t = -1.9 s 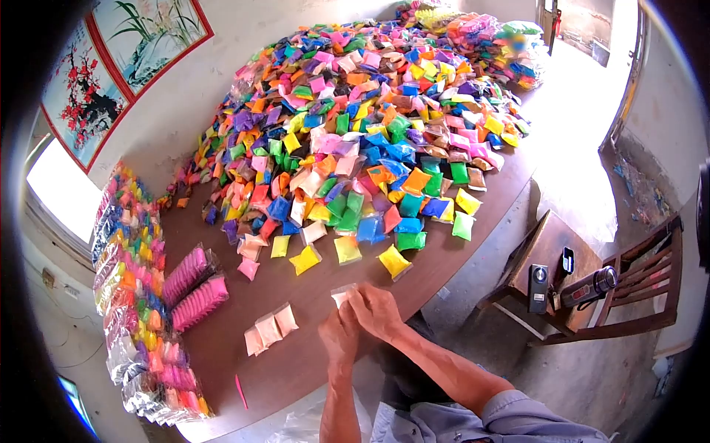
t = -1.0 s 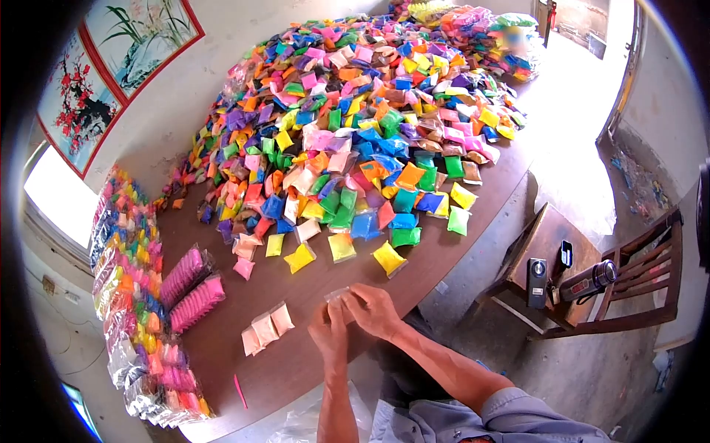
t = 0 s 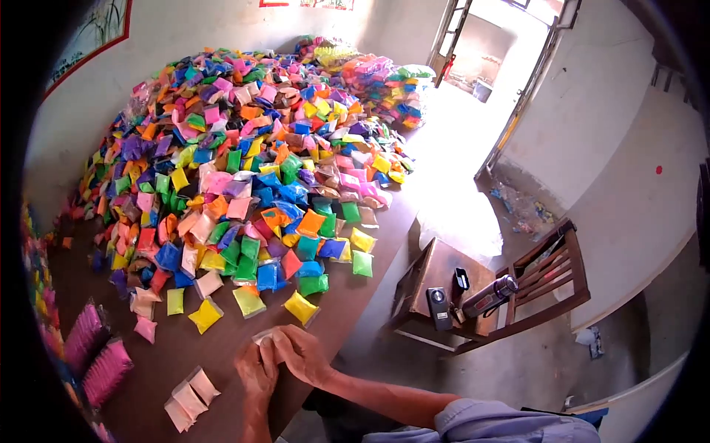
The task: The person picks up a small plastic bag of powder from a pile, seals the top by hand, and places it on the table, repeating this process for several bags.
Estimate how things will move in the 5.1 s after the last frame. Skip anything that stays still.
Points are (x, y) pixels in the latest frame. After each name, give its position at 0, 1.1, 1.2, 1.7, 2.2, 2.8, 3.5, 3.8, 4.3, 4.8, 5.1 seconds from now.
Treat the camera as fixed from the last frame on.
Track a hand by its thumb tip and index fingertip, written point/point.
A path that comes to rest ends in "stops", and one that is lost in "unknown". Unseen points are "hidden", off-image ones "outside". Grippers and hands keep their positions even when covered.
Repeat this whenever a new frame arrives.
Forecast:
left hand: (265, 341)/(264, 340) (275, 345)/(275, 352) (276, 345)/(275, 352) (277, 344)/(277, 347) (271, 341)/(269, 343) (266, 341)/(266, 339) (263, 340)/(263, 339) (262, 339)/(263, 339) (263, 340)/(262, 340) (263, 338)/(263, 342) (269, 342)/(267, 346)

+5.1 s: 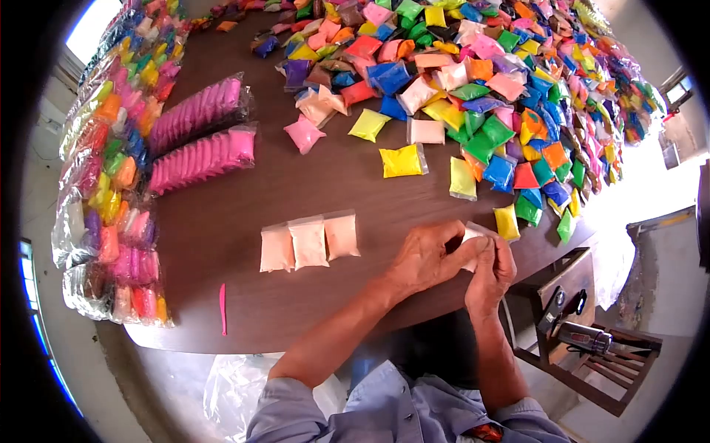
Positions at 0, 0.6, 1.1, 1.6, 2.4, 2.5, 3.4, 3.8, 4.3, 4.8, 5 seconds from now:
small peach-colored plastic bag: (475, 244) (471, 239) (459, 249) (453, 258) (450, 265) (449, 264) (452, 265) (452, 263) (452, 256) (452, 254) (454, 261)
left hand: (475, 243)/(461, 243) (473, 243)/(463, 238) (462, 260)/(447, 265) (448, 261)/(436, 268) (438, 254)/(432, 264) (436, 255)/(428, 267) (445, 258)/(431, 272) (449, 260)/(437, 271) (448, 259)/(434, 264) (448, 258)/(432, 265) (450, 261)/(439, 268)
right hand: (485, 243)/(478, 233) (487, 238)/(480, 234) (474, 247)/(472, 246) (470, 254)/(470, 248) (470, 261)/(471, 260) (471, 262)/(468, 258) (471, 259)/(468, 253) stops

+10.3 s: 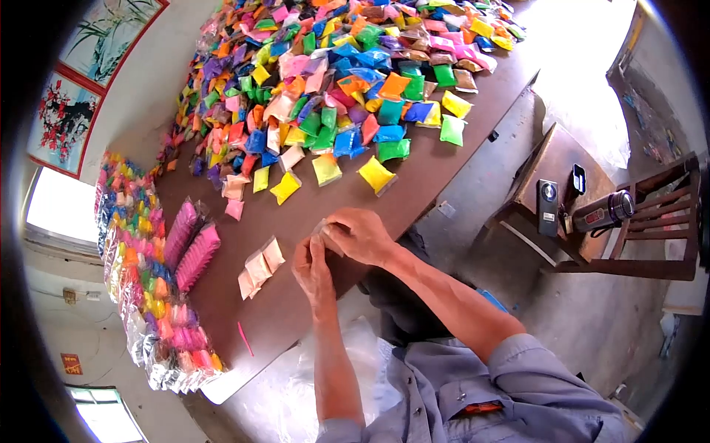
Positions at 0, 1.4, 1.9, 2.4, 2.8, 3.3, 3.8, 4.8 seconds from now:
small peach-colored plastic bag: (324, 234) (320, 227) (314, 234) (316, 247) (318, 250) (318, 241) (320, 238) (318, 244)
left hand: (316, 237)/(324, 240) (310, 231)/(317, 233) (305, 237)/(310, 234) (303, 244)/(308, 244) (313, 244)/(315, 241) (305, 243)/(310, 240) (314, 245)/(311, 240) (305, 275)/(300, 270)
right hand: (328, 229)/(331, 223) (331, 230)/(329, 221) (328, 237)/(331, 232) (324, 244)/(325, 236) (327, 246)/(325, 236) (326, 236)/(329, 230) stops

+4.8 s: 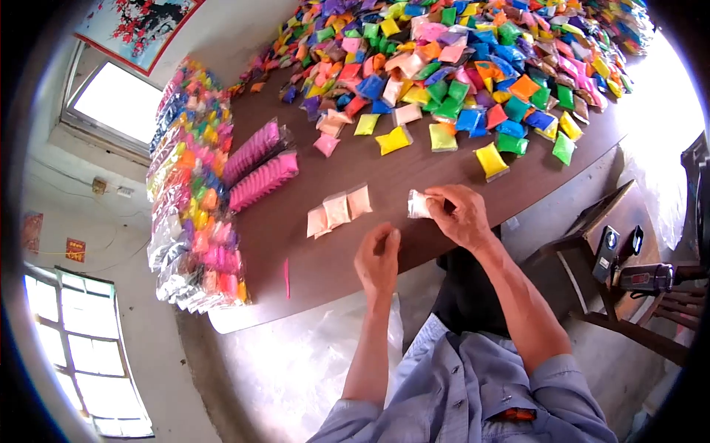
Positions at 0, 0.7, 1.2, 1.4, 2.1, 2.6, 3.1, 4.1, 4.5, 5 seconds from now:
small peach-colored plastic bag: (422, 205) (428, 202) (439, 198) (440, 199) (439, 208) stops
pink plastic knife tool: (287, 278) (285, 275) (280, 275) (279, 275) (293, 276) (423, 215) (410, 207) (430, 196) (418, 189) (415, 203)
left hand: (395, 232)/(388, 225) (283, 284)/(283, 284) (280, 285)/(279, 284) (278, 285)/(279, 282) (292, 283)/(290, 280) (420, 225)/(414, 223) (409, 212)/(406, 217) (426, 199)/(419, 201) (412, 189)/(405, 188) (410, 209)/(408, 211)
right hand: (433, 202)/(433, 191) (440, 201)/(442, 194) (445, 223)/(447, 207) (446, 224)/(448, 207) (444, 228)/(447, 217) (441, 232)/(442, 219) (444, 235)/(442, 220) (446, 228)/(443, 216) (443, 227)/(442, 215) (443, 229)/(441, 222)

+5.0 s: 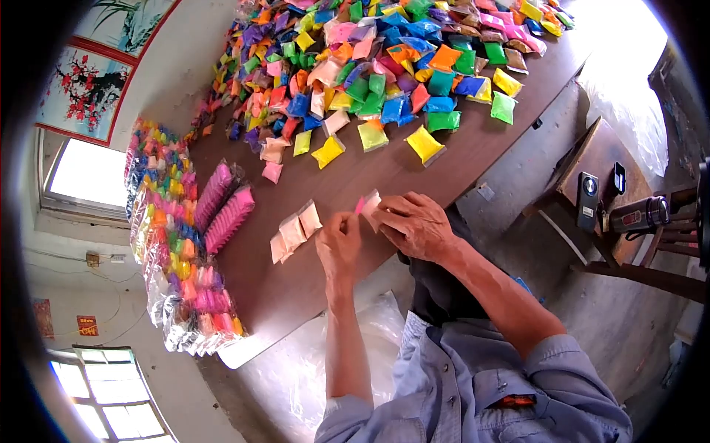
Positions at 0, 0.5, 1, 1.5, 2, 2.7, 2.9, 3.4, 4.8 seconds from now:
pink plastic knife tool: (358, 208) (357, 217) (354, 219) (359, 225) (350, 227) (358, 229) (363, 233) (350, 234) (366, 223)
left hand: (354, 216)/(352, 217) (355, 225)/(352, 227) (351, 228)/(350, 230) (359, 234)/(356, 236) (351, 236)/(351, 238) (358, 240)/(357, 241) (357, 241)/(356, 241) (351, 244)/(349, 245) (361, 234)/(360, 234)

